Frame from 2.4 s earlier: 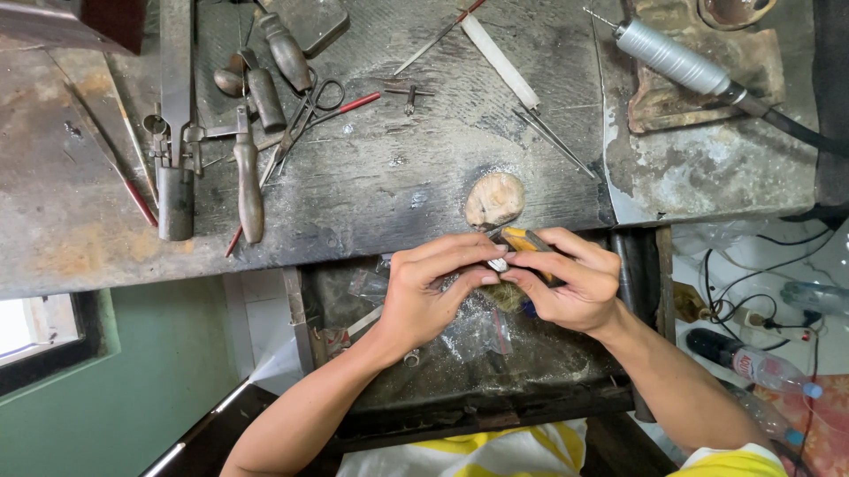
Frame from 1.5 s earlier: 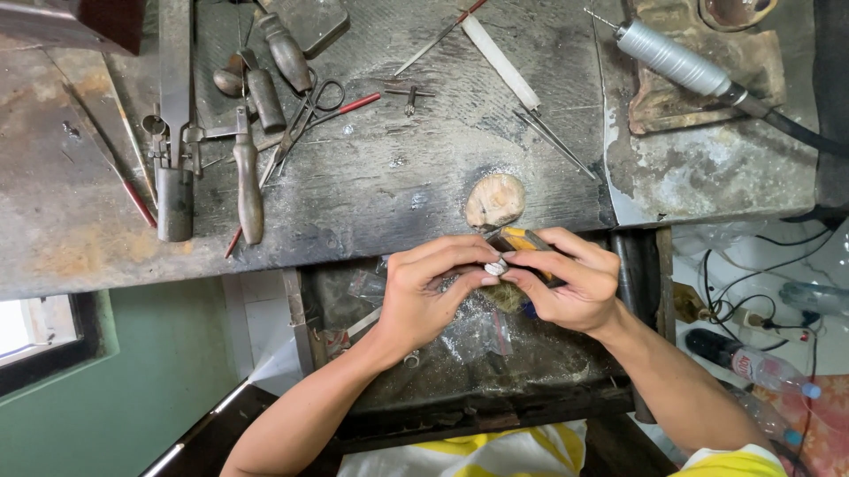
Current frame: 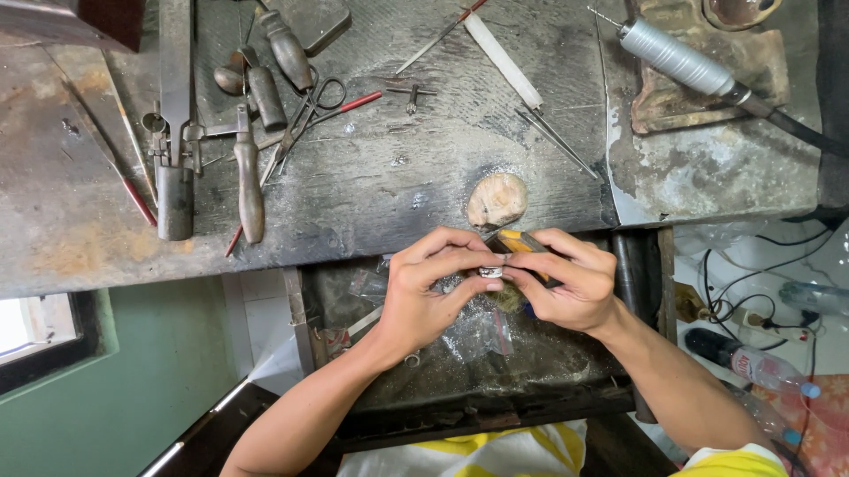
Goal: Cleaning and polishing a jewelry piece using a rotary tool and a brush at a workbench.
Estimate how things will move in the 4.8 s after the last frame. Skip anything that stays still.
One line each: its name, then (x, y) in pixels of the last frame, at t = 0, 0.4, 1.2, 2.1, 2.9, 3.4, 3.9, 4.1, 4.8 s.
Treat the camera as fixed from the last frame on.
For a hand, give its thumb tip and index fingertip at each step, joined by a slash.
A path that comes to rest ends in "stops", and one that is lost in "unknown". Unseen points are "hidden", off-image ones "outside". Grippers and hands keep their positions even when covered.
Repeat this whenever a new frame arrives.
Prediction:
silver ring: (491, 272) (493, 273) (484, 272) (483, 291) (485, 295) (491, 309) stops
paintbrush with blue and yellow handle: (519, 261) (518, 261) (516, 266) (506, 286) (508, 287) (506, 290) (503, 294) (503, 294) (501, 323)
left hand: (503, 278)/(501, 260) (505, 286)/(501, 265) (500, 296)/(488, 256) (497, 325)/(495, 253) (488, 309)/(497, 246) (497, 336)/(504, 300) (487, 340)/(502, 283) (494, 330)/(507, 280) (494, 333)/(512, 265)
right hand: (505, 259)/(508, 264) (504, 258)/(506, 266) (494, 272)/(498, 271) (485, 299)/(473, 283) (487, 297)/(482, 288) (495, 303)/(488, 298) (480, 305)/(455, 290) (484, 299)/(469, 289) (483, 305)/(463, 288)

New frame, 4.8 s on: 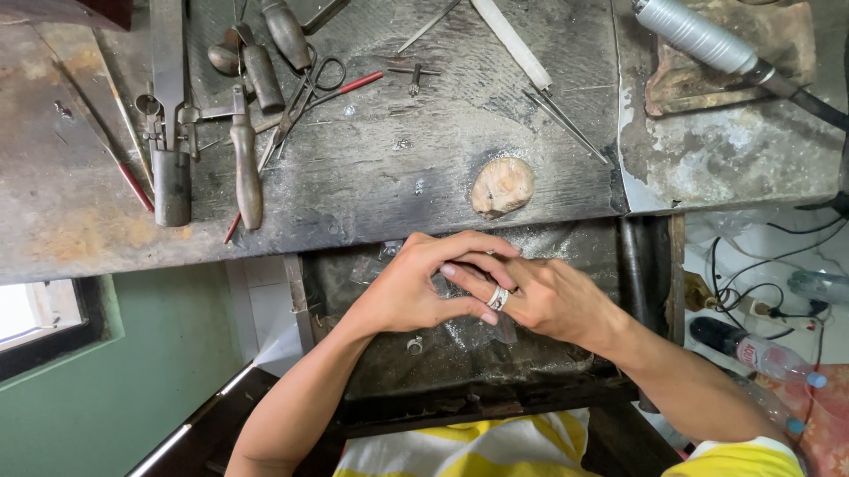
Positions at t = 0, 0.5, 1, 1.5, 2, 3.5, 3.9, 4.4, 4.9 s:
silver ring: (497, 298) (506, 282) (460, 251) (452, 233) (456, 236) (486, 162) (509, 155) stops
paintbrush with blue and yellow handle: (506, 312) (503, 337) (565, 394) (508, 325) (512, 308) stops
silver rotary tool handpiece: (700, 36) (700, 36) (700, 36) (700, 36) (700, 36) (757, 214) (684, 136) (671, 171) (656, 174)
left hand: (498, 322)/(518, 252) (507, 312)/(518, 252) (469, 265)/(467, 241) (460, 248)/(443, 224) (463, 254)/(445, 225) (489, 181)/(491, 134) (511, 167)/(517, 150) (504, 161)/(509, 157) (505, 162)/(507, 157)
right hand: (487, 293)/(467, 275) (479, 345)/(456, 283) (557, 426)/(477, 280) (501, 311)/(495, 306) (667, 95)/(727, 14) (711, 234)/(754, 191) (624, 152)/(690, 87) (637, 176)/(704, 148) (613, 176)/(684, 156)

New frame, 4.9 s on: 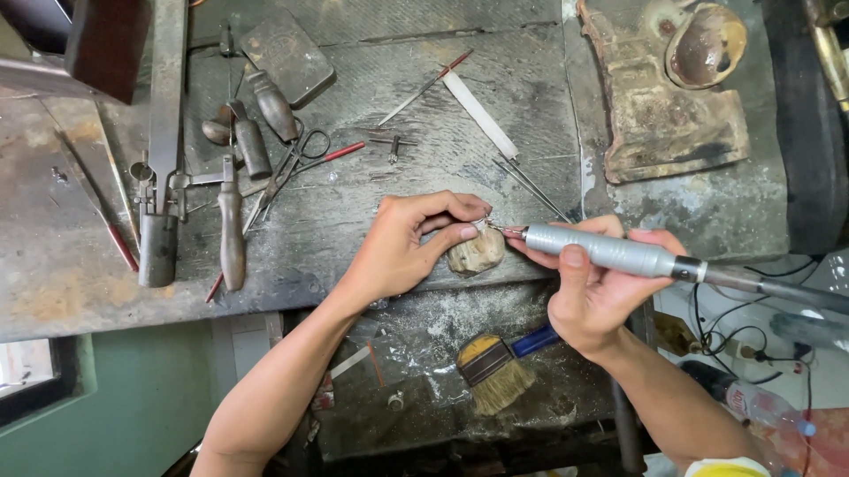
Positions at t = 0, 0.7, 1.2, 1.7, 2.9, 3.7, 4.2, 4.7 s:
left hand: (475, 230)/(476, 226) (482, 245)/(475, 232) (483, 231)/(474, 233) (483, 231)/(462, 230) stops
right hand: (568, 249)/(628, 235) (576, 250)/(631, 238) (584, 231)/(631, 222) (581, 230)/(632, 224) (561, 228)/(625, 223) (560, 234)/(611, 230) (573, 232)/(626, 225) (570, 228)/(622, 224)

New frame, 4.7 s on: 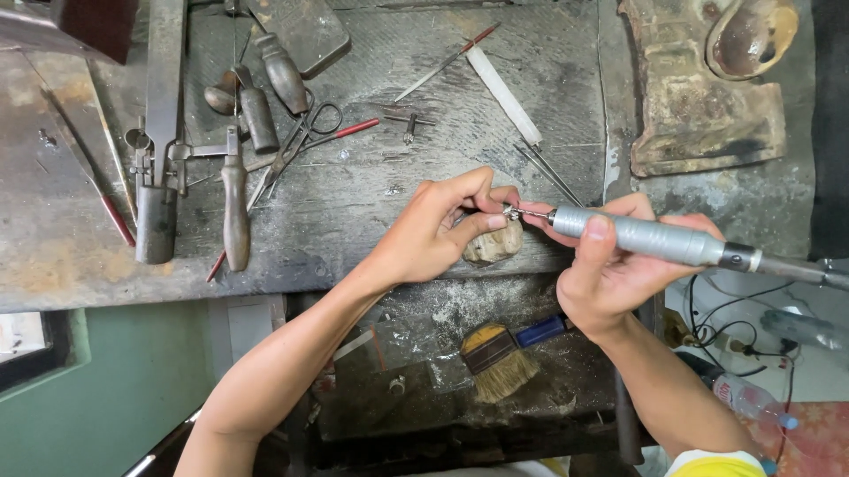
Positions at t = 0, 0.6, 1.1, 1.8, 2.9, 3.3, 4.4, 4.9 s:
left hand: (503, 219)/(479, 218) (504, 219)/(478, 221) (504, 218)/(477, 220) (504, 218)/(478, 220) (506, 218)/(482, 214) (506, 216)/(490, 216) (504, 217)/(501, 217) (507, 218)/(502, 218)
right hand: (605, 222)/(662, 220) (593, 226)/(658, 218) (591, 227)/(649, 222) (587, 224)/(646, 213) (599, 230)/(659, 226) (562, 227)/(615, 213) (590, 222)/(610, 205) (569, 217)/(593, 208)

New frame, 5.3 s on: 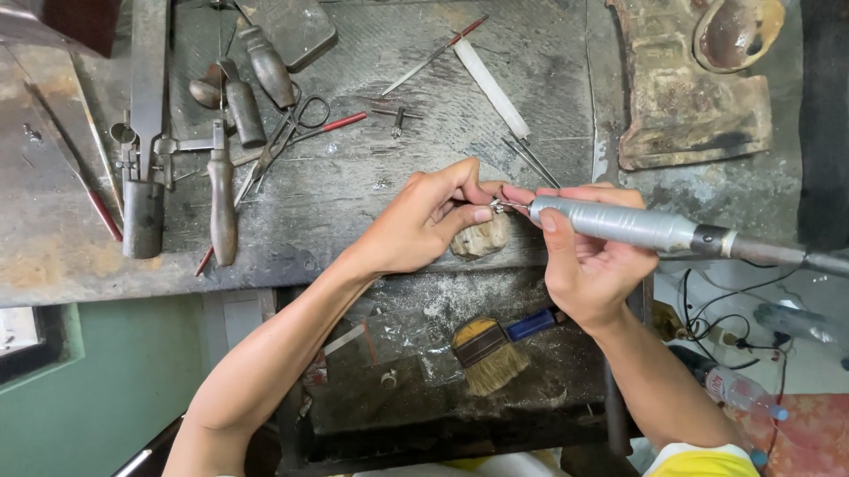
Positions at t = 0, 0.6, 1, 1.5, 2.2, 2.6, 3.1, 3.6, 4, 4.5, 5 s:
right hand: (552, 208)/(573, 192) (566, 211)/(585, 198) (560, 208)/(579, 198) (543, 214)/(561, 195) (540, 211)/(561, 195) (558, 209)/(577, 199) (553, 211)/(576, 198) (546, 214)/(575, 199) (532, 211)/(551, 195) (530, 211)/(551, 195) (541, 210)/(565, 196)

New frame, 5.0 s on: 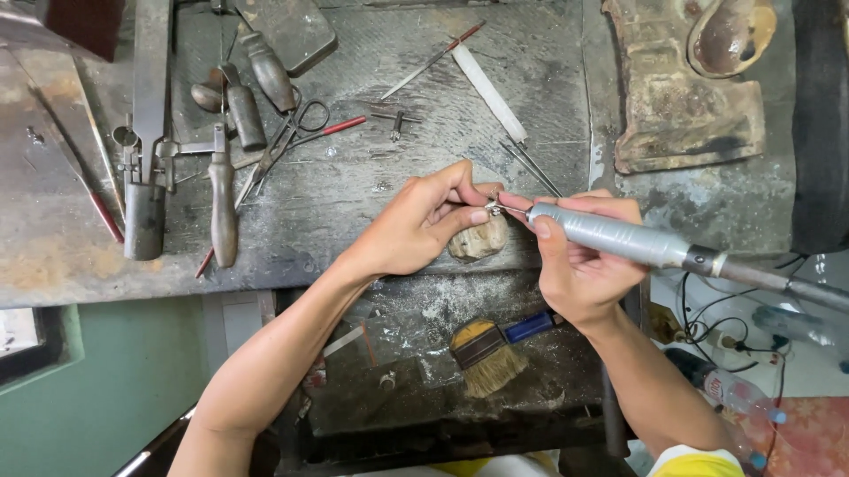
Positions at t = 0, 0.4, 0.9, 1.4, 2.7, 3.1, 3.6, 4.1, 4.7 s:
silver rotary tool handpiece: (612, 235) (605, 230) (606, 233) (650, 239) (630, 239) (629, 236) (625, 232) (619, 238) (616, 241)
left hand: (486, 215)/(481, 213) (492, 214)/(487, 212) (489, 215)/(484, 209) (487, 211)/(486, 209) (492, 219)/(486, 189) (491, 220)/(479, 186) (492, 219)/(495, 187) (484, 206)/(494, 195) (486, 212)/(480, 206)
right hand: (538, 212)/(562, 198) (524, 217)/(549, 200) (525, 216)/(548, 201) (576, 213)/(597, 196) (573, 224)/(587, 207) (574, 224)/(588, 207) (580, 221)/(606, 204) (575, 228)/(583, 211) (572, 228)/(591, 212)

